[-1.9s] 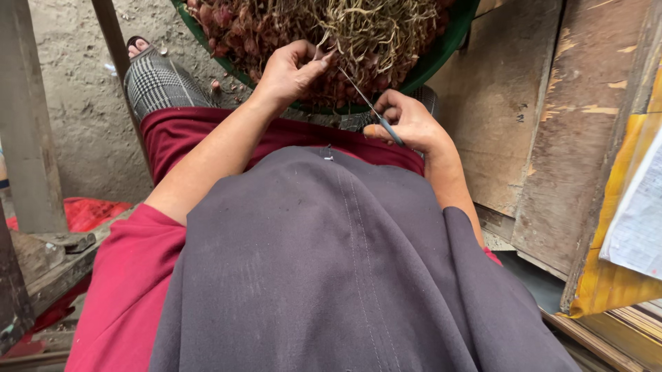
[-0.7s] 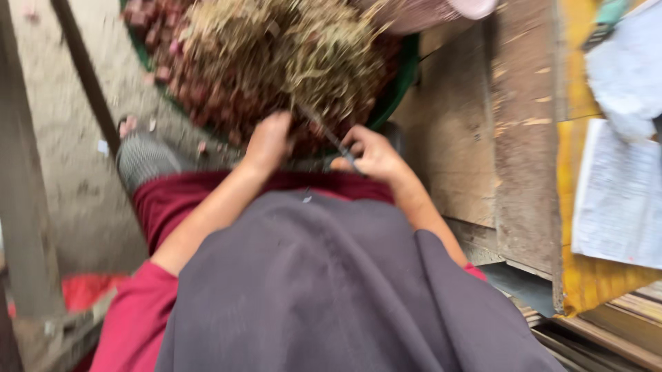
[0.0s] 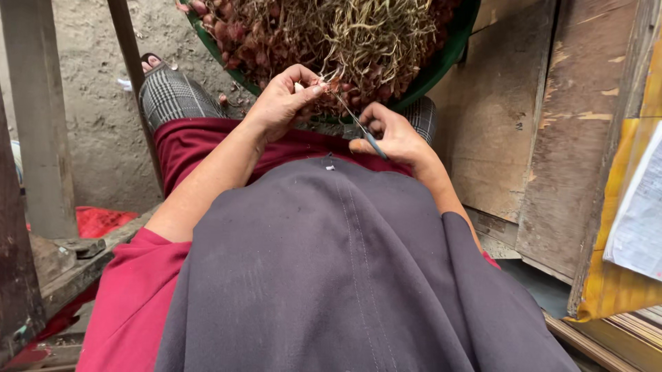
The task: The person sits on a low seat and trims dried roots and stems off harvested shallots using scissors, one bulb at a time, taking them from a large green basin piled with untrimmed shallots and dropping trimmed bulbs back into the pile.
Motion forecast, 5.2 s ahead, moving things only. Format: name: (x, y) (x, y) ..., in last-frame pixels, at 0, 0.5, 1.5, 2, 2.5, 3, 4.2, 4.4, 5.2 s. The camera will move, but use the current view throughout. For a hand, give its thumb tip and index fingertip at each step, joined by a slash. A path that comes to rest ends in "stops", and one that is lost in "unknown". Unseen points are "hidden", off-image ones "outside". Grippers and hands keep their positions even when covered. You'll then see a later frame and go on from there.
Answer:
scissors with gray handles: (360, 126) (365, 113) (351, 120) (370, 94) (380, 43) (405, 36) (364, 94) (396, 81) (392, 111)
bunch of shallots with dried stems: (372, 36) (372, 36) (372, 36) (372, 36) (349, 34) (371, 26) (372, 40) stops
left hand: (320, 86)/(315, 87) (323, 93)/(323, 89) (322, 91)/(319, 86) outside (313, 34)/(315, 23) (355, 51)/(358, 21) (323, 67)/(323, 68) (336, 67)/(336, 63) (354, 76)/(357, 49)
right hand: (353, 147)/(360, 126) (353, 130)/(367, 115) (339, 137)/(354, 120) (357, 113)/(371, 94) (364, 38)/(396, 15) (389, 26)/outside (357, 110)/(370, 93) (381, 96)/(396, 78) (384, 134)/(393, 115)

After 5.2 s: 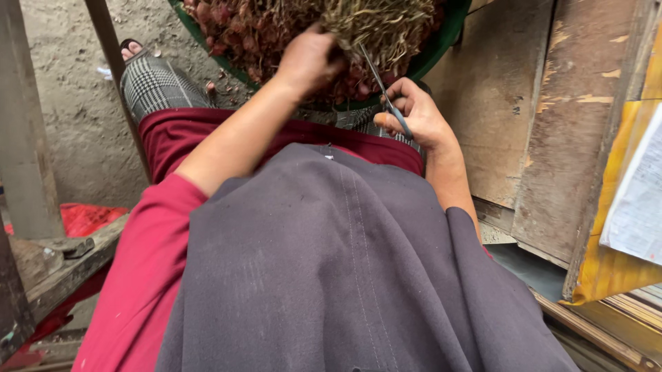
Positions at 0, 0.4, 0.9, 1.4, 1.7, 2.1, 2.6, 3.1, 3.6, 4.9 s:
scissors with gray handles: (386, 97) (367, 107) (350, 91) (370, 63) (365, 78) (368, 75) (409, 61) (450, 48) (367, 109) (350, 102)
small red shallot: hidden (315, 59) (307, 66) (329, 82) (338, 73) (338, 78) hidden hidden hidden hidden
small red shallot: hidden hidden hidden hidden hidden hidden hidden hidden (306, 57) (324, 84)
left hand: (347, 61)/(349, 32) (318, 52)/(316, 51) (317, 68)/(314, 64) (329, 83)/(326, 71) (329, 72)/(330, 67) (330, 77)/(327, 73) outside unknown
right hand: (379, 121)/(388, 101) (364, 133)/(368, 111) (343, 110)/(351, 89) (342, 85)/(362, 55) (344, 82)/(368, 49) (344, 82)/(366, 47) unknown

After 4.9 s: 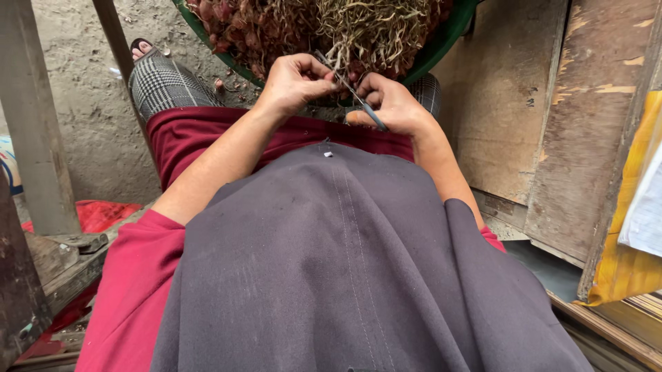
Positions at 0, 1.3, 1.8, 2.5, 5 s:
scissors with gray handles: (357, 97) (392, 115) (373, 105) (347, 108) outside
bunch of shallots with dried stems: (366, 26) (366, 26) (366, 26) (366, 26) outside
small red shallot: hidden hidden (340, 86) (317, 91) hidden
left hand: (333, 82)/(329, 76) (350, 76)/(346, 67) (324, 63)/(341, 66) (323, 91)/(320, 82) outside
right hand: (352, 121)/(360, 98) (385, 135)/(393, 115) (369, 131)/(372, 108) (341, 131)/(356, 109) outside

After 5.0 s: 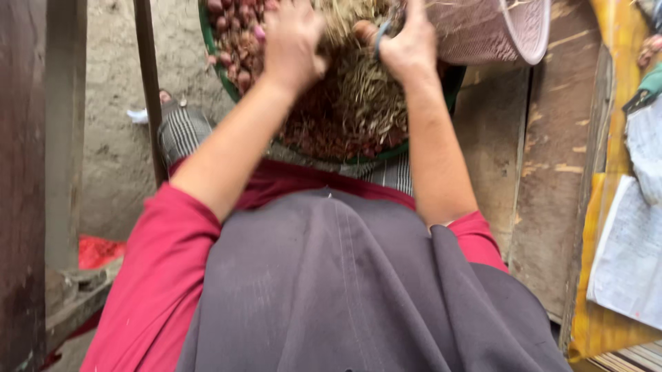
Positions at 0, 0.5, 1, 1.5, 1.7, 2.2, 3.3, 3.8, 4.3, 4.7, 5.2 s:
scissors with gray handles: (387, 29) (386, 26) (406, 53) (427, 79) (435, 90) (421, 60) (376, 125) (400, 110) (394, 119) (400, 117) (398, 93)
bunch of shallots with dried stems: (357, 57) (349, 35) (357, 47) (366, 57) (371, 65) (365, 57) (389, 71) stops
left hand: (323, 49)/(324, 20) (344, 75)/(350, 51) unknown
right hand: (356, 27)/outside (375, 26)/outside unknown

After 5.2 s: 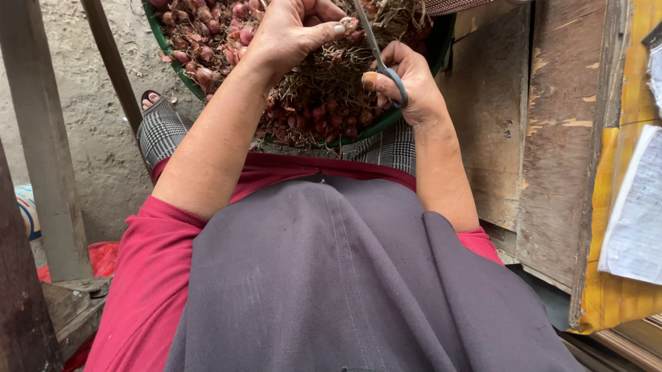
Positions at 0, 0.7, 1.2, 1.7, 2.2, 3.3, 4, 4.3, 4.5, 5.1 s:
scissors with gray handles: (379, 60) (386, 91) (394, 69) (336, 135) (320, 116) (341, 100) (302, 86) (327, 90) (326, 114) (319, 99)
bunch of shallots with dried stems: (362, 39) (362, 39) (330, 64) (300, 59) stops
left hand: (345, 25)/(342, 18) (348, 30)/(343, 27) (304, 7)/(314, 25) (281, 99)/(267, 84) (286, 98)/(290, 115) (283, 19)/(278, 5) (279, 50)/(268, 45) (241, 52)/(240, 40) (271, 76)/(259, 57) (241, 70)/(244, 67)
right hand: (366, 77)/(379, 65) (380, 114)/(385, 96) (377, 92)/(387, 73) (336, 162)/(340, 142) (315, 136)/(322, 119) (336, 128)/(342, 108) (290, 102)/(303, 92) (317, 111)/(325, 95) (321, 137)/(328, 123) (309, 119)/(320, 105)

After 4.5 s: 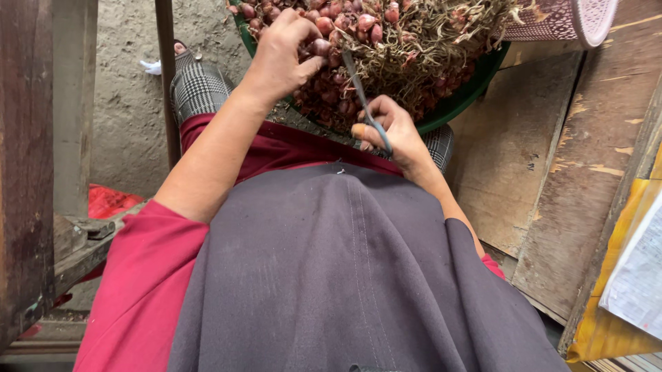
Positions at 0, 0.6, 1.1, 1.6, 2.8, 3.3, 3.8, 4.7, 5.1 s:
scissors with gray handles: (365, 106) (362, 91) (347, 110) (365, 101) (353, 85) (382, 90) (405, 94) (372, 90) (379, 92)
left hand: (321, 56)/(316, 34) (292, 42)/(295, 39) (316, 83)/(304, 69) (320, 49)/(302, 43) (332, 59)/(326, 51) unknown
right hand: (355, 128)/(363, 116) (349, 108)/(361, 96) (336, 130)/(346, 114) (352, 118)/(364, 107) (345, 104)/(352, 97) (371, 108)/(377, 96) (392, 112)/(399, 100) (359, 106)/(369, 96) (364, 110)/(374, 101)

